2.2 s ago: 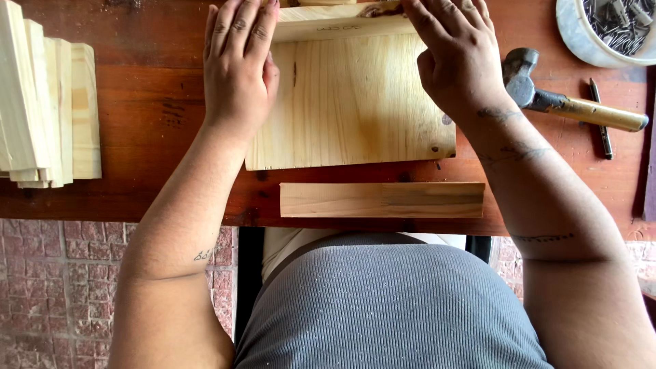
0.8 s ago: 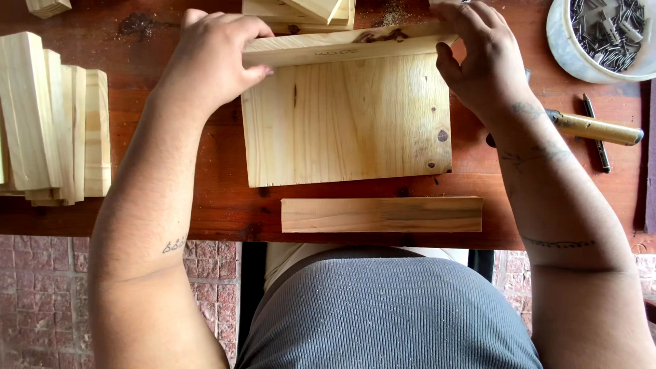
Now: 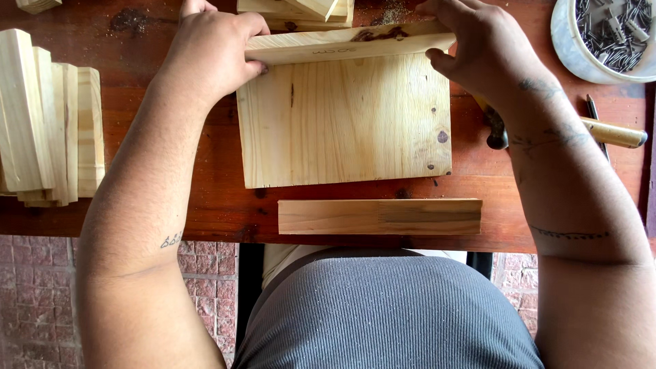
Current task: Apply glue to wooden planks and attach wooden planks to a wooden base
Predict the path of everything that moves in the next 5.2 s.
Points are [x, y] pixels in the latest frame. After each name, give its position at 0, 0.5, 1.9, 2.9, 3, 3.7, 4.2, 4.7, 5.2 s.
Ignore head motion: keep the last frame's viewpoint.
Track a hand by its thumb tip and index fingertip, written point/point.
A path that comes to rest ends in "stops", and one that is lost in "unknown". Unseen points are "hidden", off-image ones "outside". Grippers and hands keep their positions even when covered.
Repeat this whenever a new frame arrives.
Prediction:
pine plank with grey streak: [379, 217] [379, 217] [379, 217] [356, 166] [349, 156] [342, 170] [349, 172] stops
left hand: [265, 70]/[266, 41] [262, 69]/[254, 60] [326, 153]/[329, 148] [275, 190]/[266, 142] [266, 177]/[256, 136] [260, 190]/[250, 151] [252, 189]/[238, 174] [245, 186]/[229, 182] [251, 186]/[232, 172]
right hand: [433, 57]/[420, 9] [436, 53]/[419, 23] [437, 217]/[425, 177] [435, 195]/[438, 141] [421, 181]/[426, 139] [416, 175]/[408, 147] [444, 175]/[443, 150] [451, 178]/[452, 145] [448, 173]/[450, 153]

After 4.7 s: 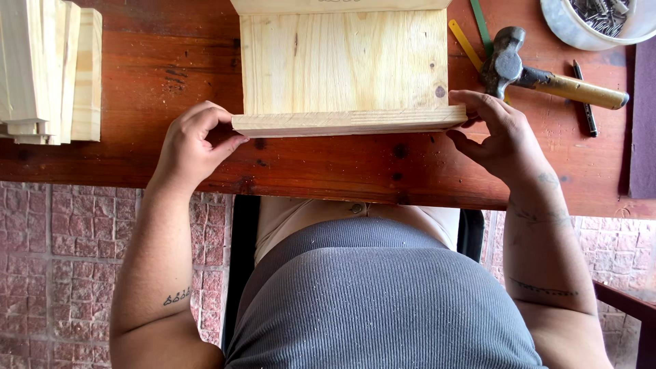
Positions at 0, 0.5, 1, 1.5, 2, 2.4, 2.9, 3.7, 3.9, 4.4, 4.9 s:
pine plank with grey streak: [350, 121] [350, 122] [350, 121] [350, 122] [350, 121] [352, 121] [351, 122] [355, 107] [353, 111] [351, 124] [351, 122]
left hand: [246, 135]/[231, 128] [252, 137]/[234, 120] [249, 136]/[233, 128] [251, 136]/[234, 130] [249, 135]/[236, 135] [249, 133]/[235, 136] [249, 134]/[235, 112] [251, 138]/[233, 110] [244, 130]/[220, 99] [256, 137]/[247, 100] [254, 134]/[244, 108]
right hand: [449, 133]/[452, 96] [447, 129]/[449, 108] [446, 130]/[454, 115] [447, 130]/[459, 102] [446, 126]/[458, 103] [450, 129]/[459, 107] [452, 129]/[456, 107] [466, 115]/[483, 84] [449, 124]/[483, 77] [440, 130]/[449, 90] [442, 127]/[452, 91]

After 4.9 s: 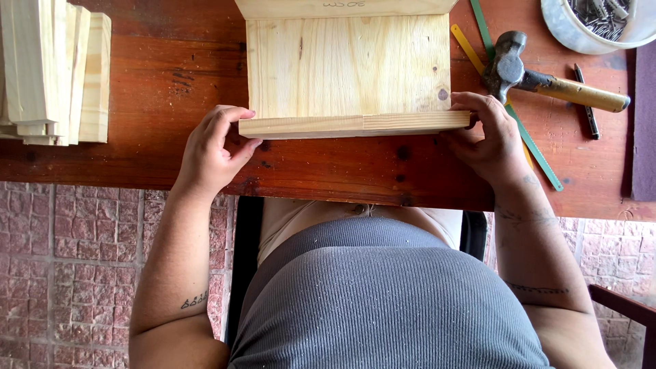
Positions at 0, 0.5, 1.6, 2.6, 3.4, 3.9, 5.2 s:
pine plank with grey streak: [355, 125] [357, 108] [356, 78] [362, 80] [364, 56] stops
white glue bottle with red nozzle: hidden hidden outside outside outside outside [601, 7]
left hand: [259, 137]/[250, 111] [254, 131]/[242, 90] [267, 90]/[260, 74] [274, 104]/[265, 83] [349, 31]/outside [371, 68]/[345, 40] [287, 87]/[284, 63]
right hand: [444, 130]/[454, 95] [466, 114]/[472, 72] outside outside unknown

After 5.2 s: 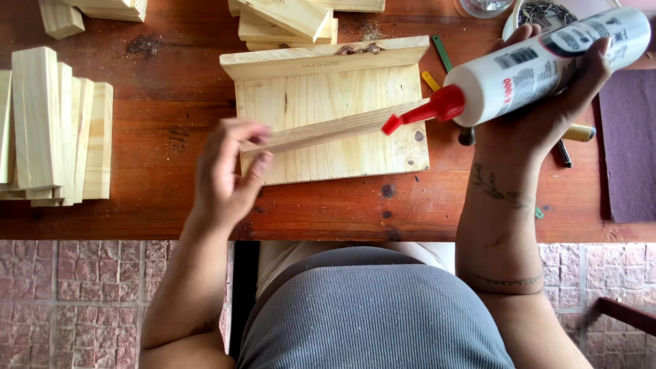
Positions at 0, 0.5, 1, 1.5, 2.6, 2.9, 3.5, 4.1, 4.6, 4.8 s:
white glue bottle with red nozzle: [538, 70] [475, 92] [455, 82] [439, 69] [357, 76] [357, 78] [357, 75] [361, 73] [380, 70] [391, 70]
left hand: [269, 152]/[265, 130] [347, 157]/[356, 139] [397, 171]/[389, 138] [305, 178]/[306, 168] [263, 161]/[243, 148] [262, 167]/[248, 164] [255, 158]/[254, 139] stops
right hand: [601, 47]/[574, 26] [524, 66]/[480, 55] [505, 68]/[478, 51] [454, 70]/[468, 40] [348, 78]/[398, 31] [349, 75]/[396, 30] [350, 68]/[401, 26] [358, 62]/[396, 28] [381, 59]/[417, 27] [395, 58]/[430, 24]

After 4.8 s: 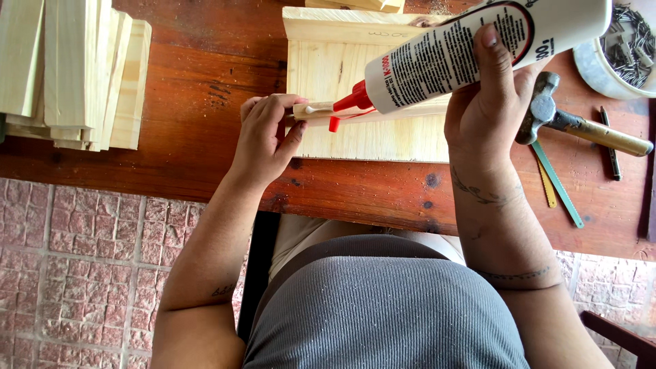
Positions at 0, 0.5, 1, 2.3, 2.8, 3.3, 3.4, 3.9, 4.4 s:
white glue bottle with red nozzle: [480, 49] [529, 53] [572, 56] [654, 67] outside outside outside [629, 118] [641, 116]
left hand: [303, 123]/[304, 105] [302, 122]/[301, 104] [300, 122]/[300, 104] [295, 122]/[293, 103] [294, 122]/[292, 103] [299, 122]/[293, 99] [300, 125]/[285, 93] [441, 175]/[448, 174] [438, 163]/[434, 170]
right hand: [490, 36]/[539, 1] [543, 36]/[590, 7] [597, 38]/[647, 11] outside unknown

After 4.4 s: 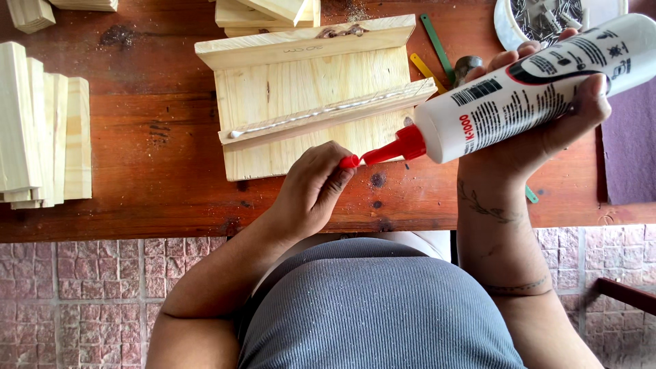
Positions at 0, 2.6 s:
right hand: [594, 87]/[566, 38] [388, 132]/[367, 120]

